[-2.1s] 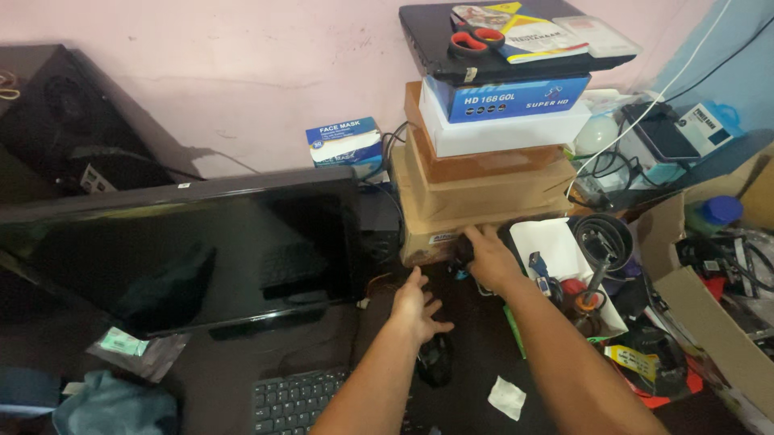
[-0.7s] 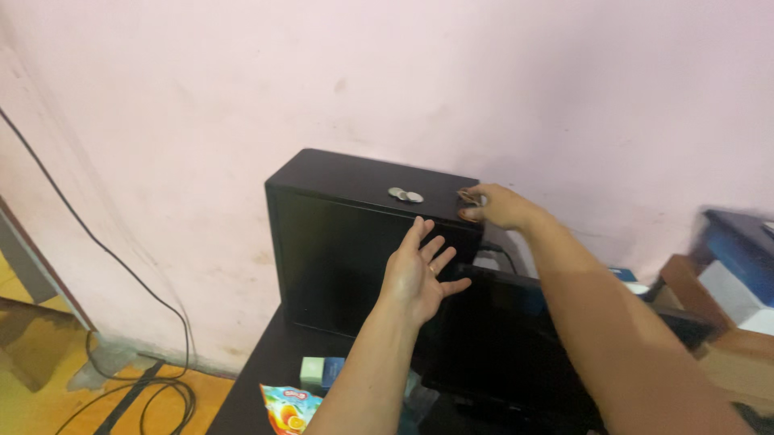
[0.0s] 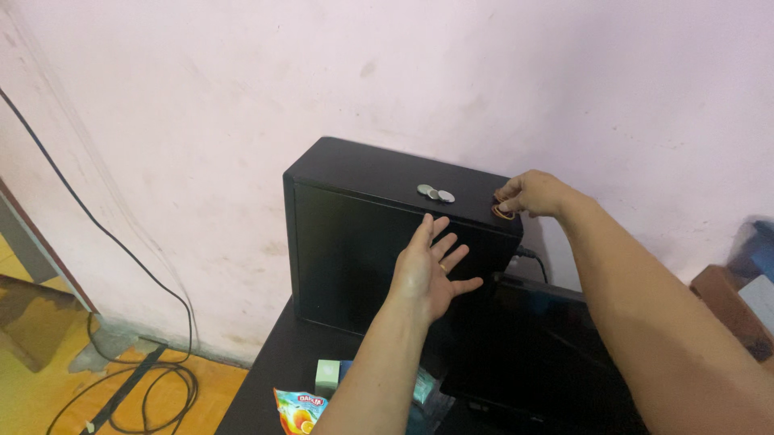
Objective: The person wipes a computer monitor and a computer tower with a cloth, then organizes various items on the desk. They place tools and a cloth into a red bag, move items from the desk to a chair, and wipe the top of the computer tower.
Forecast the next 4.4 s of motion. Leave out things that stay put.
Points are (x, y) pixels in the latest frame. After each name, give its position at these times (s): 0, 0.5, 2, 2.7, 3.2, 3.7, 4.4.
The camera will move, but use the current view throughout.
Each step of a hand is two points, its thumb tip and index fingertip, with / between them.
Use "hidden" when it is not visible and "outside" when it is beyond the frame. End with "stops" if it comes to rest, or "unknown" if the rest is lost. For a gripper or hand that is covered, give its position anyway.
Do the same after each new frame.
bunch of rubber bands: (501, 209) (501, 210) outside outside hidden hidden hidden
left hand: (426, 219)/(444, 221) (430, 223)/(444, 225) outside (642, 394)/(645, 385) (424, 245)/(444, 245) (386, 221)/(411, 228) (407, 225)/(432, 234)
right hand: (505, 208)/(502, 196) (505, 205)/(516, 214) outside (716, 370)/(734, 391) (463, 216)/(468, 201) (444, 194)/(449, 186) (426, 187)/(446, 199)

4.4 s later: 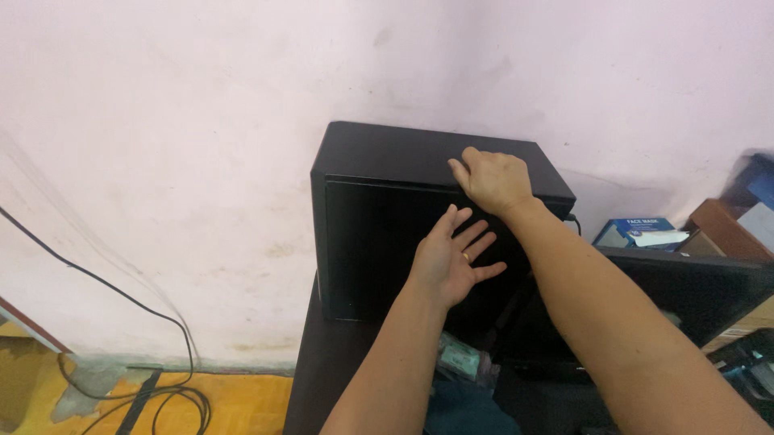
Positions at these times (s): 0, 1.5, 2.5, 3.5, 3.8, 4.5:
blue cleaning cloth: (466, 408) (468, 426) (570, 237) (429, 145) (360, 131) (534, 162)
left hand: (452, 209)/(469, 212) outside (567, 199)/(545, 167) (387, 180)/(362, 124) (393, 196)/(375, 135) (411, 198)/(360, 140)
right hand: (453, 161)/(475, 171) (490, 401)/(488, 392) (566, 189)/(542, 171) (378, 139)/(399, 122) (333, 150)/(332, 135) (509, 160)/(513, 139)

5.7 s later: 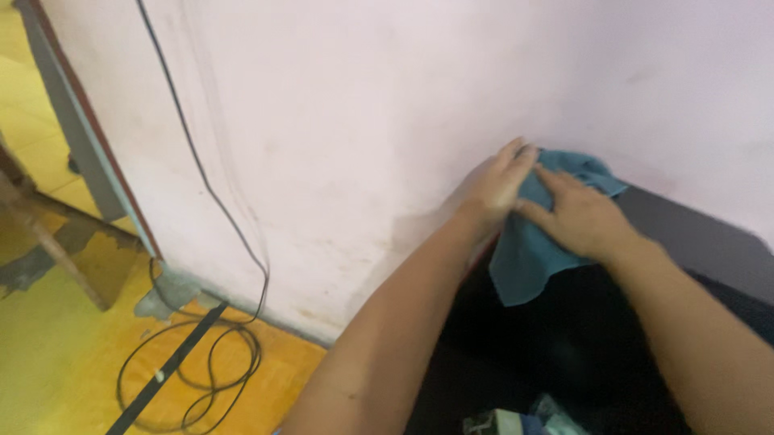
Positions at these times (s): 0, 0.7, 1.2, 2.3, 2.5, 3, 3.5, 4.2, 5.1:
blue cleaning cloth: (550, 220) (560, 222) (577, 224) (637, 244) (642, 249) (632, 228) (590, 190) (552, 262) (543, 238)
left hand: (533, 151)/(526, 142) (548, 216)/(571, 201) (578, 219)/(558, 205) (604, 203)/(612, 195) (608, 202)/(619, 193) (596, 205)/(587, 207) (632, 228)/(626, 178) (579, 313)/(585, 273) (572, 252)/(576, 223)
right hand: (518, 205)/(543, 164) (557, 203)/(580, 163) (567, 210)/(586, 182) (609, 220)/(622, 219) (613, 220)/(644, 210) (598, 234)/(628, 182) (702, 195)/(713, 208) (687, 176)/(721, 193) (684, 154)/(694, 182)

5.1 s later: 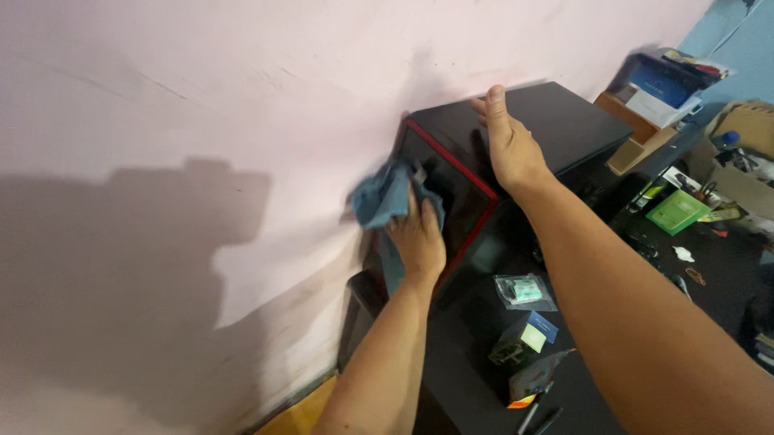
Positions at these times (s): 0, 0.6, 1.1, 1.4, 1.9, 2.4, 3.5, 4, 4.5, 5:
blue cleaning cloth: (394, 208) (423, 262) (387, 229) (380, 283) (386, 269) (371, 300) (391, 291) (372, 265) (377, 286) (404, 240)
left hand: (427, 204)/(406, 179) (468, 263)/(447, 231) (421, 222)/(398, 197) (409, 270)/(388, 256) (417, 259)/(397, 239) (398, 285)/(381, 270) (442, 274)/(418, 257) (397, 235)/(385, 224) (408, 273)/(393, 255) (433, 221)/(419, 201)
right hand: (499, 88)/(477, 103) (444, 151)/(453, 126) (435, 157)/(438, 128) (429, 155)/(432, 126) (432, 160)/(434, 130) (435, 159)/(436, 126) (428, 154)/(431, 124) (431, 156)/(431, 127) (462, 161)/(463, 128) (464, 159)/(471, 104)

